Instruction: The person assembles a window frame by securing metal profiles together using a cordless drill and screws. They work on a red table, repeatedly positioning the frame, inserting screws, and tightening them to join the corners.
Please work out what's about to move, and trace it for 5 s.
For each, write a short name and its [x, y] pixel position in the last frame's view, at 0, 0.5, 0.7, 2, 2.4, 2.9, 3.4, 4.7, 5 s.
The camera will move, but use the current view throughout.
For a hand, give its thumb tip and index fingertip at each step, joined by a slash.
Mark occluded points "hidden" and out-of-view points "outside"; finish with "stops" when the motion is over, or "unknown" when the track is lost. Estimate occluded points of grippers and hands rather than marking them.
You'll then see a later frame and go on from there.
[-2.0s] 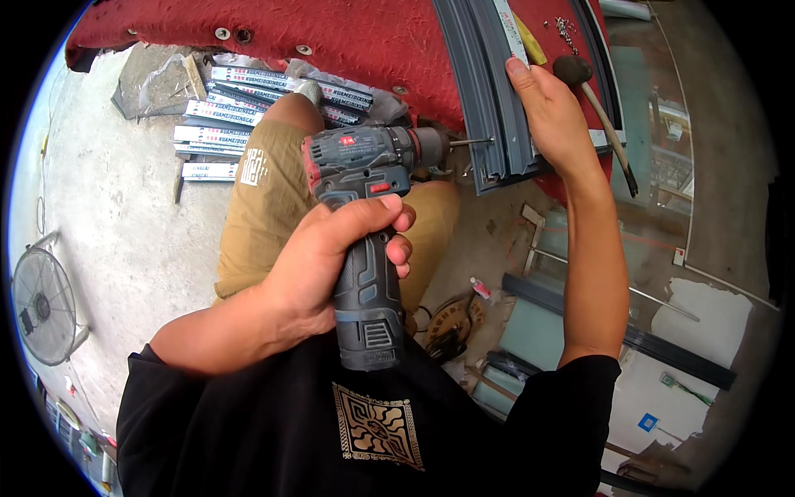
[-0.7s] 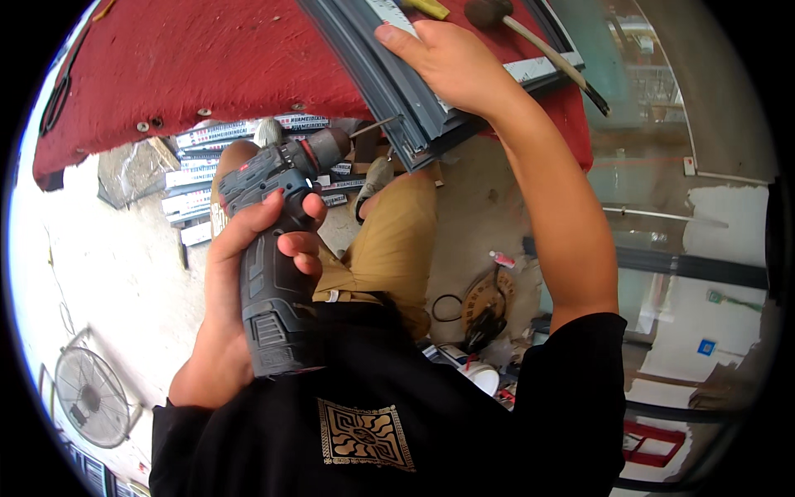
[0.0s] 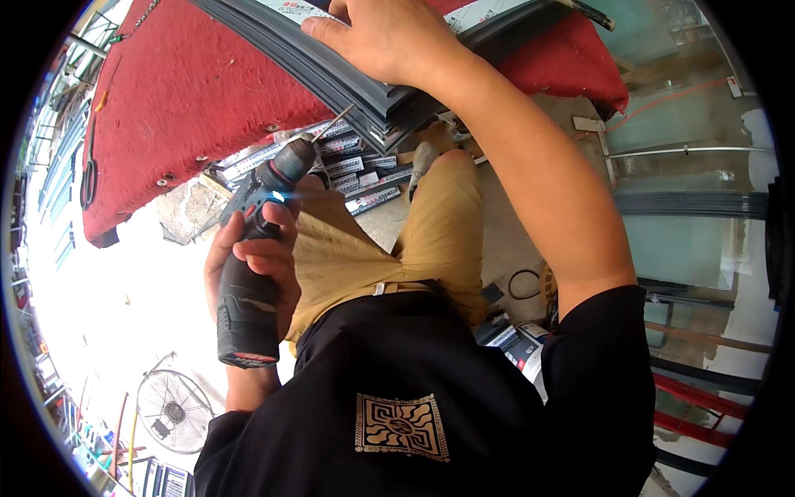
cordless drill: [258, 236] [251, 235] [262, 247] [555, 217] [528, 221] [499, 219] [474, 222] [478, 211] [471, 209]
dark metal window frame with white film: [388, 102] [385, 103] [388, 103] [378, 89] [376, 94] [373, 92] [362, 94] [367, 95] [355, 95]
left hand: [233, 220]/[288, 201] [227, 217]/[285, 199] [236, 238]/[289, 214] [351, 36]/[357, 24] [381, 56]/[371, 55] [375, 73]/[380, 57] [367, 67]/[376, 51] [367, 78]/[367, 58] [366, 75]/[365, 57]
right hand: [309, 32]/[348, 30] [322, 8]/[343, 6] [318, 11]/[344, 4] [494, 248]/[505, 175] [505, 245]/[491, 204] [474, 257]/[475, 218] [444, 252]/[451, 225] [461, 228]/[474, 192] [454, 231]/[462, 196]

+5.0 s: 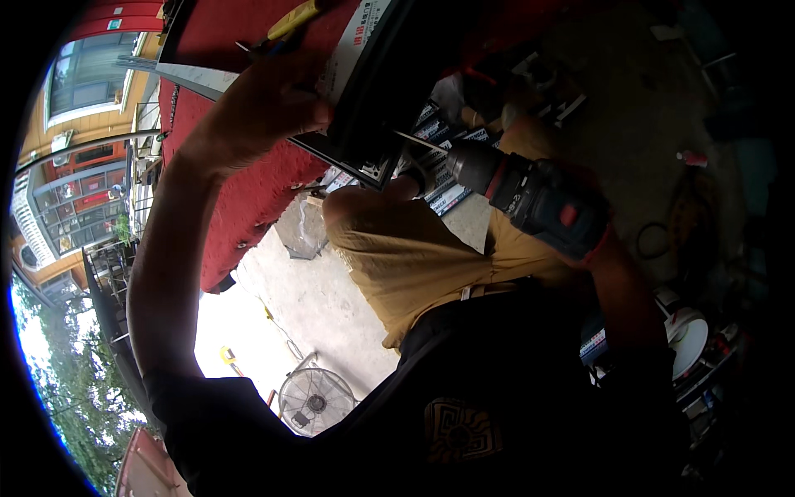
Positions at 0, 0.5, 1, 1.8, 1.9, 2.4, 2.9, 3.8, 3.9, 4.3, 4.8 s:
cordless drill: [537, 199] [554, 195] [577, 187] [584, 177] [591, 176] [591, 213] [512, 209] [506, 214] stops
dark metal window frame with white film: [345, 130] [362, 121] [381, 114] [381, 118] [383, 115] [386, 107] [386, 107] [392, 123] [390, 124] [394, 123] [395, 117]
left hand: [336, 112]/[342, 83] [347, 106]/[353, 75] [360, 104]/[362, 59] [370, 103]/[372, 66] [371, 100]/[374, 65] [338, 27]/[359, 34] [338, 65]/[356, 42] [346, 120]/[346, 87] [349, 124]/[346, 91] [352, 85]/[351, 84] [357, 67]/[360, 58]
right hand: [521, 230]/[523, 186] [529, 216]/[531, 184] [541, 195]/[544, 175] [571, 166]/[564, 152] [576, 166]/[571, 146] [562, 235]/[569, 213] [528, 207]/[512, 188] [524, 198]/[510, 189] [522, 197]/[510, 189] [520, 200]/[509, 189] [522, 204]/[511, 190]

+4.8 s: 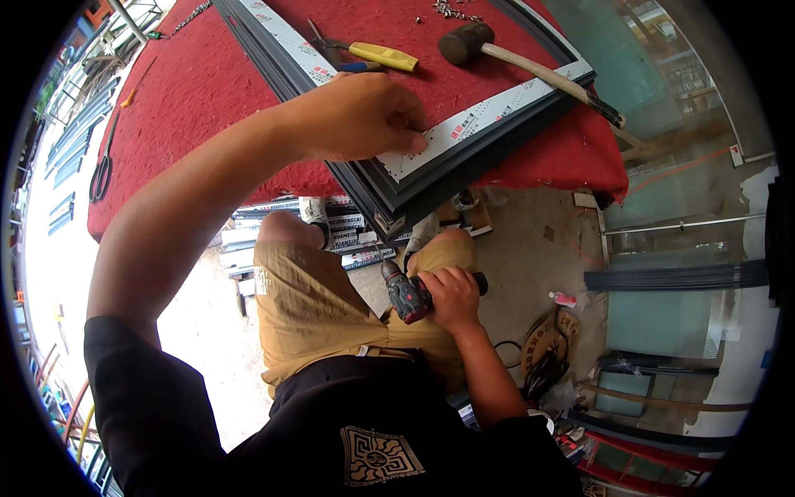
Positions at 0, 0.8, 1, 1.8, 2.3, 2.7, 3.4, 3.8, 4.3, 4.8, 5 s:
left hand: [418, 139]/[412, 129] [391, 113]/[421, 97] [388, 126]/[426, 108] [369, 106]/[430, 85] outside outside outside [400, 484]/[429, 485] [358, 191]/[379, 116] [365, 226]/[407, 148] [365, 219]/[407, 147]

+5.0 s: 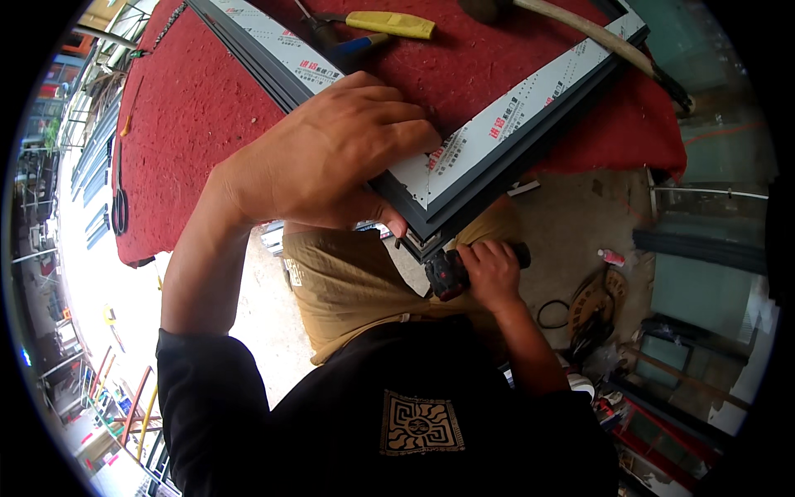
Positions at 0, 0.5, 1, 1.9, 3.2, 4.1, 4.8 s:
left hand: [388, 224]/[427, 136] [385, 211]/[431, 129] [377, 210]/[409, 120] [367, 211]/[401, 119] [298, 172]/[288, 136] [234, 10]/outside outside

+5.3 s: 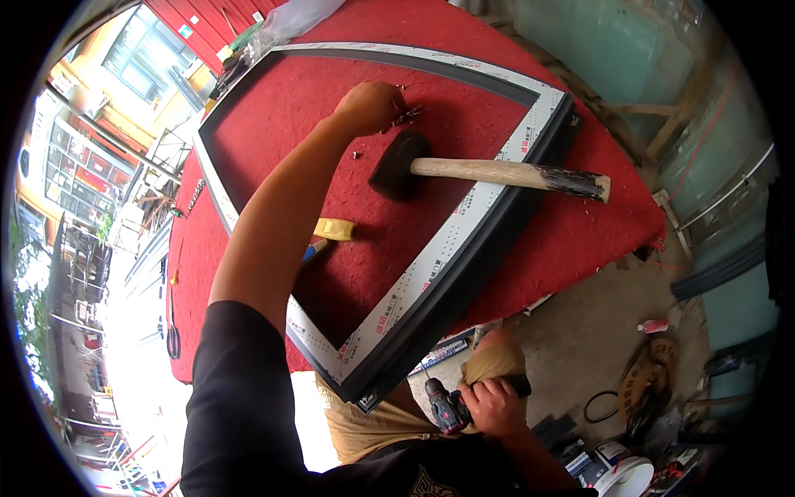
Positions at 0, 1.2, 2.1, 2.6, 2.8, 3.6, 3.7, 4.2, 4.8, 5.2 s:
cordless drill: [448, 406] [450, 411] [515, 424] [488, 452] [489, 454] [480, 461] [475, 460] [490, 456] [474, 434] [466, 434]
small metal screw: hidden hidden hidden [389, 420] [391, 417] [395, 420] [396, 410] [404, 401] [377, 359] [368, 360]
left hand: [397, 115]/[395, 113] [230, 136]/[239, 139] [375, 421]/[382, 418] [376, 423]/[387, 418] [370, 417]/[385, 411] [381, 409]/[399, 403] [384, 404]/[403, 398] [393, 404]/[416, 397] [385, 410]/[387, 364] [376, 400]/[376, 356]
right hand: [470, 399]/[468, 387] [467, 403]/[463, 390] [498, 438]/[509, 422] [480, 464]/[488, 432] [480, 468]/[486, 437] [471, 463]/[475, 444] [474, 461]/[476, 442] [467, 453]/[483, 434] [459, 449]/[470, 426] [453, 449]/[467, 420]

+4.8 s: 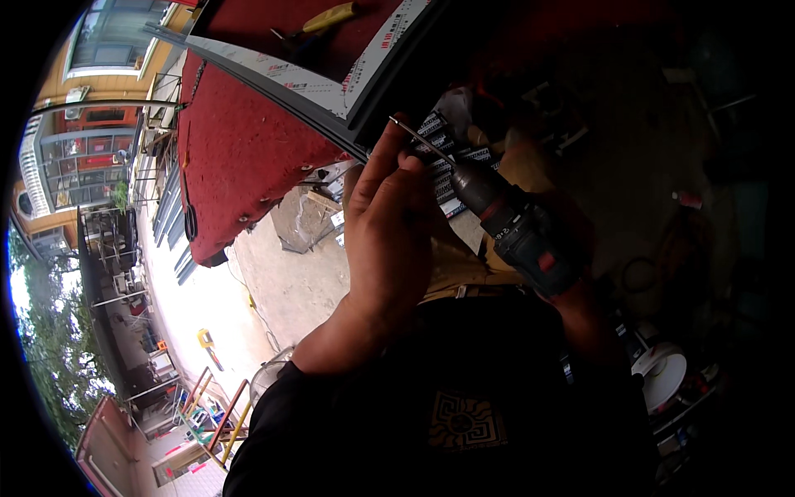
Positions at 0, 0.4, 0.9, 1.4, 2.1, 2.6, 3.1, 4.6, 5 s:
cordless drill: [519, 231] [510, 220] [525, 207] [527, 205] [544, 199] [548, 201] [581, 205] [459, 298] [460, 300]
small metal screw: hidden hidden hidden hidden hidden hidden hidden [334, 260] [328, 275]
left hand: [405, 170]/[403, 124] [392, 157]/[390, 118] [414, 195]/[422, 152] [447, 221]/[451, 188] [431, 233]/[438, 211] [347, 203]/[349, 174] [382, 221]/[393, 207] [333, 266]/[337, 254] [325, 281]/[325, 270]
right hand: [504, 253]/[513, 221] [497, 242]/[510, 201] [502, 238]/[513, 194] [503, 230]/[515, 193] [511, 212]/[523, 198] [509, 215]/[519, 198] [534, 214]/[548, 202] [445, 311]/[442, 278] [438, 326]/[436, 293]

